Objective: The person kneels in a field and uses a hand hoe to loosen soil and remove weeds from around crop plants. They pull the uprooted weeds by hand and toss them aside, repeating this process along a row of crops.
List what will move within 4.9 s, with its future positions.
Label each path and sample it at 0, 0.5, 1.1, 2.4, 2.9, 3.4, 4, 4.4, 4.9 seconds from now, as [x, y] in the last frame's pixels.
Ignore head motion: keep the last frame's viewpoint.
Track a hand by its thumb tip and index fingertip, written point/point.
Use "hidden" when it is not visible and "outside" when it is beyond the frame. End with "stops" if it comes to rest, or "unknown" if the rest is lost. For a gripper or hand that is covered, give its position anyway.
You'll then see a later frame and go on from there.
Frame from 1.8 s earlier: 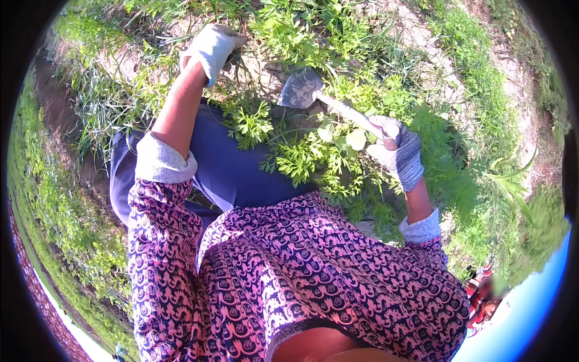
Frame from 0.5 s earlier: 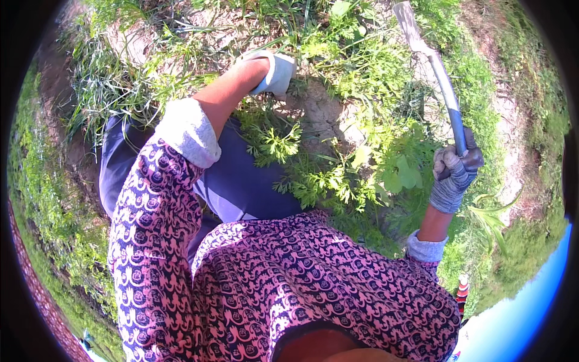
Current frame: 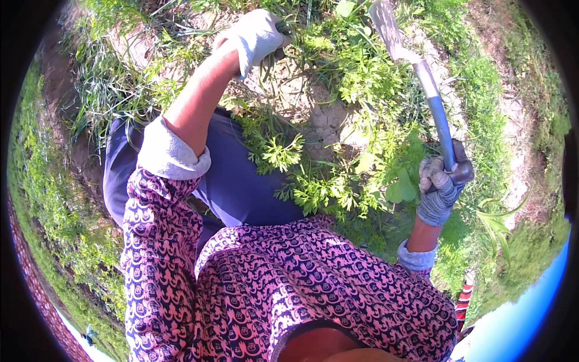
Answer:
short metal hand hoe: [418, 65] [263, 64] [272, 63] [272, 63] [272, 63] [284, 69] [279, 66] [290, 57] [326, 73]
small tuft of grass weeds: [281, 36] [52, 95] hidden hidden hidden hidden hidden hidden hidden
left hand: [281, 41]/[274, 42] [73, 96]/[70, 88] [130, 108]/[126, 85] [147, 128]/[145, 114] [138, 128]/[138, 114] [96, 184]/[88, 173] [130, 251]/[129, 244] [138, 236]/[136, 229] [120, 139]/[119, 132]
right hand: [433, 170]/[447, 139] [308, 122]/[317, 94] [345, 27]/[342, 25] [330, 83]/[338, 71] [447, 9]/outside [325, 151]/[319, 140] [339, 118]/[330, 89] [337, 81]/[325, 78] [345, 111]/[341, 113]

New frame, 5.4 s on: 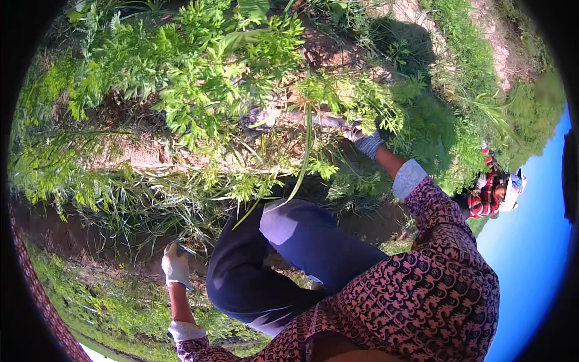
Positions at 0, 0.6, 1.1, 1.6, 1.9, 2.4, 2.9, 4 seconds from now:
short metal hand hoe: [291, 118] [245, 125] [331, 175] [325, 165] [341, 176] [357, 180] [356, 172] [361, 205]
broad-leaved weed: hidden hidden hidden hidden [396, 53] [379, 69] [373, 80] [253, 223]
left hand: [185, 253]/[177, 242] [245, 275]/[241, 257] [336, 160]/[346, 149] [353, 69]/[349, 53] [369, 157]/[371, 153] [400, 115]/[402, 105] [382, 121]/[385, 114] [251, 241]/[242, 234]
right hand: [351, 120]/[344, 120] [308, 155]/[303, 142] [361, 230]/[370, 209] [358, 221]/[366, 204] [372, 227]/[377, 211] [381, 232]/[389, 219] [384, 213]/[391, 200] [385, 256]/[394, 241]

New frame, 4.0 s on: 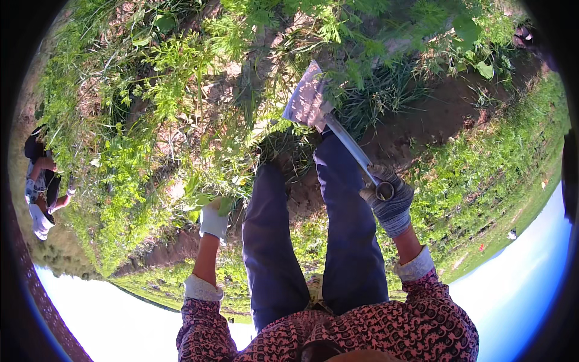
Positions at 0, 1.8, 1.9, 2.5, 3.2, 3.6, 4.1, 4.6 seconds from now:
short metal hand hoe: [333, 125] [312, 101] [316, 101] [329, 100] [345, 92] [312, 81] [285, 92] [271, 91]
thin weed sprig: hidden hidden hidden hidden [288, 108] [284, 170] hidden hidden
left hand: [230, 204]/[229, 200] [286, 36]/[285, 32] [275, 26]/[277, 22] [313, 29]/[315, 15] [287, 123]/[282, 125] [268, 170]/[268, 160] [246, 101]/[240, 98] [237, 86]/[236, 85]
right hand: [362, 192]/[371, 170] [322, 133]/[322, 119] [326, 130]/[325, 117] [336, 149]/[345, 129] [358, 156]/[369, 136] [343, 140]/[346, 122] [317, 137]/[312, 125] [305, 131]/[300, 121]

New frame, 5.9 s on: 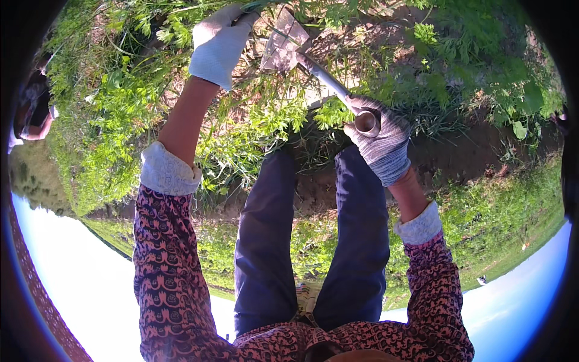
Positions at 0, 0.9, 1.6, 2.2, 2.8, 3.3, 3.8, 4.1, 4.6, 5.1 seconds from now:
short metal hand hoe: [310, 65] [327, 60] [268, 86] [257, 83] [225, 74] [214, 76] [238, 111] [257, 127] [173, 43] [176, 57]
bunch of long grass weeds: hidden hidden hidden [166, 67] [152, 68] [138, 85] [180, 107] [205, 197] hidden hidden
left hand: [257, 19]/[256, 11] [294, 4]/outside [242, 101]/[240, 98] [187, 70]/[186, 65] [173, 64]/[175, 55] [166, 49]/[169, 51] [175, 125]/[173, 126] [208, 214]/[208, 212] [159, 95]/[157, 84] [167, 110]/[168, 107]
right hand: [351, 121]/[354, 102] [359, 123]/[363, 104] [337, 131]/[322, 115] [326, 132]/[311, 114] [272, 110]/[266, 94] [254, 108]/[248, 91] [282, 168]/[282, 142] [306, 184]/[303, 163] [198, 58]/[202, 49] [200, 73]/[197, 62]

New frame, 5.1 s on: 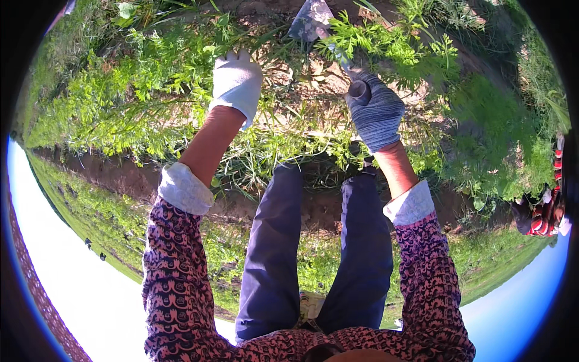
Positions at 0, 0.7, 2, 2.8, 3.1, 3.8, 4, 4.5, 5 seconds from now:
short metal hand hoe: [329, 45] [293, 27] [201, 7] [203, 123] [259, 170] [246, 126] [206, 115] [166, 121] [124, 111]
left hand: [247, 78]/[248, 75] [253, 92]/[253, 88] [266, 226]/[265, 219] [281, 229]/[280, 222] [244, 205]/[240, 196] [224, 165]/[229, 160] [178, 162]/[184, 145] [157, 140]/[156, 136] [133, 101]/[133, 98]
right hand: [347, 80]/[348, 68] [320, 68]/[320, 50] [224, 20]/outside [265, 174]/[255, 145] [305, 210]/[301, 188] [280, 192]/[281, 169] [238, 170]/[234, 144] [189, 161]/[183, 139] [144, 119]/[136, 114]

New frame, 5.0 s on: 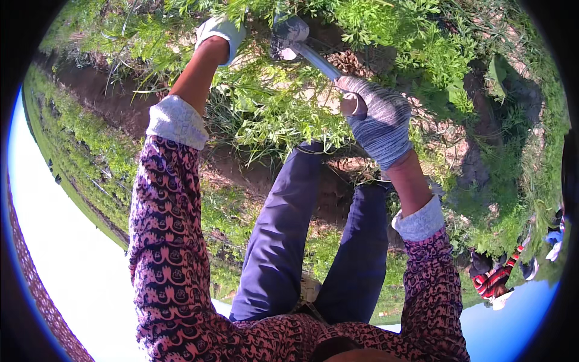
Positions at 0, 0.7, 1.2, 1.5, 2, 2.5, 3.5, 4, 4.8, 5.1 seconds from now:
short metal hand hoe: [306, 52] [271, 34] [299, 40] [332, 98] [346, 115] [343, 95] [285, 88] [280, 84] [332, 173] [351, 178]
left hand: [239, 27]/[234, 22] [228, 35]/[228, 32] [230, 33]/[228, 30] [236, 158]/[233, 154] [249, 22]/[254, 16] [255, 34]/[244, 31] [237, 71]/[238, 47] [239, 66]/[239, 46] [245, 131]/[240, 122] [316, 56]/[311, 45]
right hand: [350, 97]/[343, 81] [297, 79]/[289, 60] [327, 88]/[316, 67] [362, 155]/[359, 140] [365, 171]/[368, 155] [368, 158]/[372, 142] [314, 129]/[311, 118] [299, 121]/[298, 111] [352, 216]/[354, 204] [365, 220]/[367, 211]

